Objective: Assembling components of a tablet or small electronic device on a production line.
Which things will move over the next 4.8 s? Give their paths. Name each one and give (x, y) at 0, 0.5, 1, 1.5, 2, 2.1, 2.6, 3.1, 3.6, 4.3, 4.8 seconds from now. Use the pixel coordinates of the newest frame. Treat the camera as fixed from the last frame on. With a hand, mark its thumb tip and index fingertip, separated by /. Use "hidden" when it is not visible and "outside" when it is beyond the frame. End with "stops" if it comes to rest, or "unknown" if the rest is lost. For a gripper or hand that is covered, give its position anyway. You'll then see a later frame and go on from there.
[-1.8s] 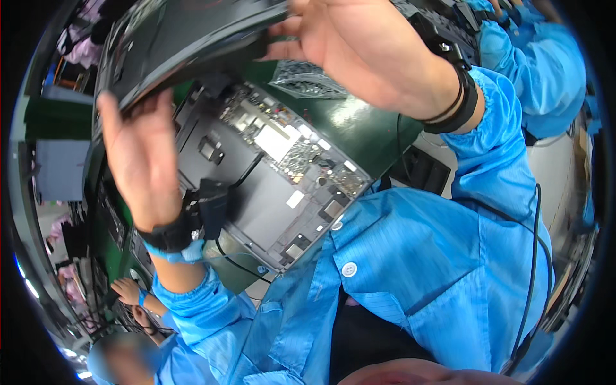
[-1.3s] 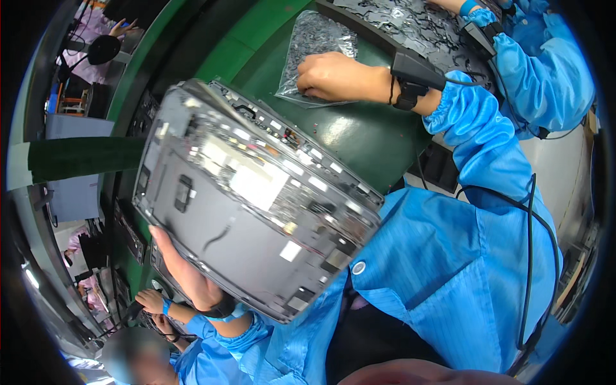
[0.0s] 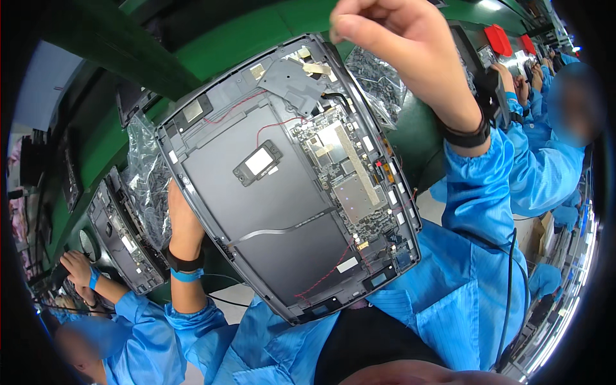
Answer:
thin gray button strip: hidden hidden hidden (145, 164) (183, 114) (196, 107) (245, 72) (282, 52) (279, 62) hidden hidden
left hand: (209, 193)/(204, 175) (197, 167)/(196, 152) (192, 158)/(195, 146) (151, 172)/(148, 171) (171, 133)/(162, 114) (178, 123)/(172, 96) (195, 27)/(204, 23) (244, 72)/(241, 58) (257, 74)/(242, 66) (261, 61)/(249, 52) (265, 61)/(247, 61)
right hand: (345, 27)/(342, 24) (327, 54)/(325, 41) (322, 52)/(315, 36) (264, 42)/(254, 36) (233, 108)/(233, 98) (236, 95)/(237, 81) outside (304, 48)/(305, 33) (319, 58)/(318, 47) (307, 58)/(315, 47) (310, 58)/(311, 47)

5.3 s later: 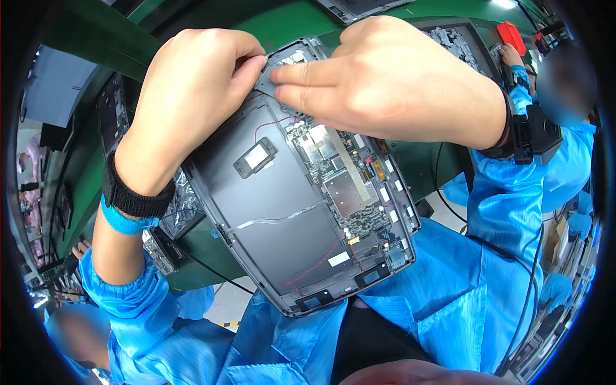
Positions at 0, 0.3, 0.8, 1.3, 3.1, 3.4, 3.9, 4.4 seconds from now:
open gray tablet chassis with circuit board: (296, 185) (296, 185) (296, 185) (296, 185) (296, 185) (296, 185) (297, 177) (302, 126)
small gray cover plate: (277, 84) (277, 79) (292, 64) (296, 57) (299, 60) (294, 60) (299, 61) hidden
left hand: (254, 60)/(254, 55) (251, 64)/(253, 52) (252, 61)/(251, 54) (261, 54)/(243, 60) (235, 107)/(238, 96) (213, 159)/(215, 143) (234, 256)/(221, 210) (236, 240)/(202, 171)
right hand: (339, 101)/(308, 83) (336, 98)/(306, 85) (338, 91)/(315, 69) (332, 94)/(332, 79) (330, 67)/(334, 61) (351, 90)/(311, 74) (394, 156)/(374, 106) (429, 60)/(378, 20)

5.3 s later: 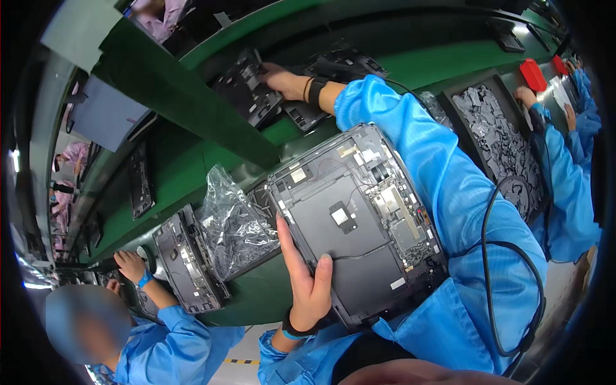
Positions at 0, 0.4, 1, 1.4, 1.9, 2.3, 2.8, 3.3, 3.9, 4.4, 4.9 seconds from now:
open gray tablet chassis with circuit board: (245, 91) (198, 156) stops
open gray tablet chassis with circuit board: (327, 82) (327, 82) (324, 90) (467, 163) (354, 231) (344, 250) (350, 245) stops
left hand: (327, 257)/(281, 218) (324, 257)/(278, 223) (300, 266)/(248, 213) (309, 119)/(315, 118) (224, 201)/(256, 182) (248, 242)/(257, 239) (207, 210)/(212, 218) (251, 233)/(253, 223) (250, 212)/(252, 194) (245, 207)/(255, 197) (241, 201)/(245, 192)
right hand: (253, 78)/(246, 74) (262, 60)/(261, 54) (345, 45)/(348, 49) (468, 52)/(462, 57) (429, 155)/(425, 150) (417, 181)/(419, 174) (423, 184)/(420, 178) (440, 148)/(420, 135) (395, 136)/(398, 137) (370, 150)/(374, 141) (385, 144)/(399, 139)

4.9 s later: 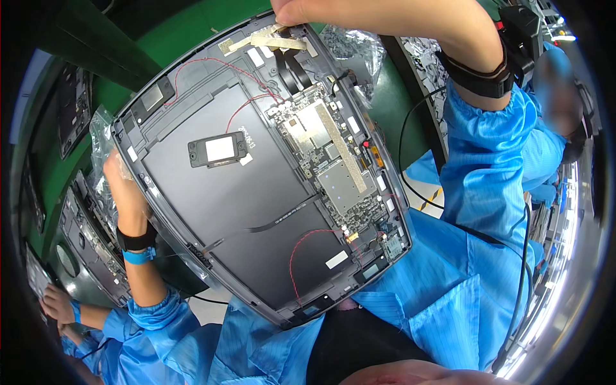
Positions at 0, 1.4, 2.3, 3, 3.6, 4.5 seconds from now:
small gray cover plate: hidden hidden hidden hidden (344, 67) (292, 56)
left hand: (127, 150)/(132, 139) (146, 76)/(149, 65) (216, 34)/(209, 28) (215, 26)/(205, 11) (196, 40)/(188, 24) outside
right hand: (309, 10)/(331, 7) outside (300, 29)/(300, 16) (282, 19)/(282, 10) (356, 51)/(341, 30) (346, 79)/(309, 48)

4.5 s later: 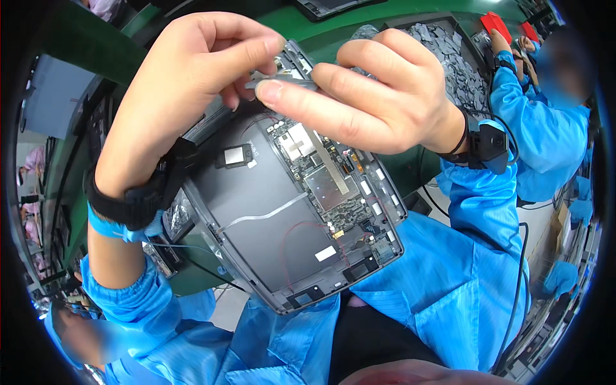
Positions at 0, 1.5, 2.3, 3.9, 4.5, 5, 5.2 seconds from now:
open gray tablet chassis with circuit board: (335, 7) (335, 7) (335, 7) (281, 19) outside (294, 37) (266, 133)
small gray cover plate: (281, 85) (274, 74) (282, 75) hidden hidden hidden hidden
left hand: (281, 46)/(280, 39) (242, 65)/(243, 56) (193, 235)/(175, 187) unknown
right hand: (329, 96)/(280, 80) (312, 102)/(315, 92) (368, 158)/(355, 113) outside outside (454, 25)/(407, 12) (372, 68)/(365, 63)

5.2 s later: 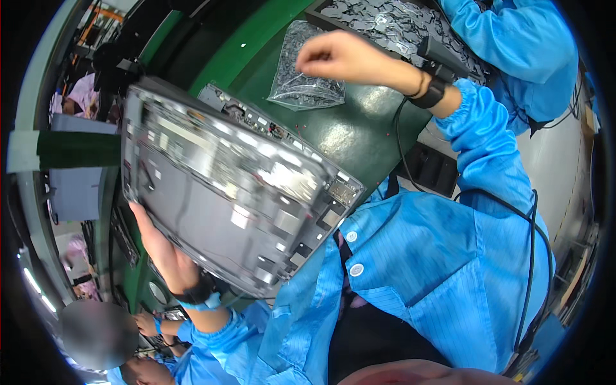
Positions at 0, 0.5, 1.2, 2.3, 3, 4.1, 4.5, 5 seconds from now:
open gray tablet chassis with circuit board: (221, 188) (253, 209) stops
small gray cover plate: hidden (189, 122) (204, 113) (206, 149) stops
thin gray button strip: hidden hidden hidden hidden hidden (169, 162) (179, 155) (191, 147)
left hand: (137, 200)/(156, 176) (144, 213)/(160, 219) (187, 163)/(171, 136) (220, 219)/(216, 215) (219, 209)/(216, 196) (170, 172)/(158, 151) (157, 168)/(148, 145) (189, 156)/(184, 147)
right hand: (309, 71)/(303, 69) (311, 107)/(311, 102) (187, 91)/(195, 90) (214, 91)/(213, 87) (196, 82)/(195, 80) (169, 151)/(161, 144) (162, 133)/(158, 128) (202, 136)/(196, 133)

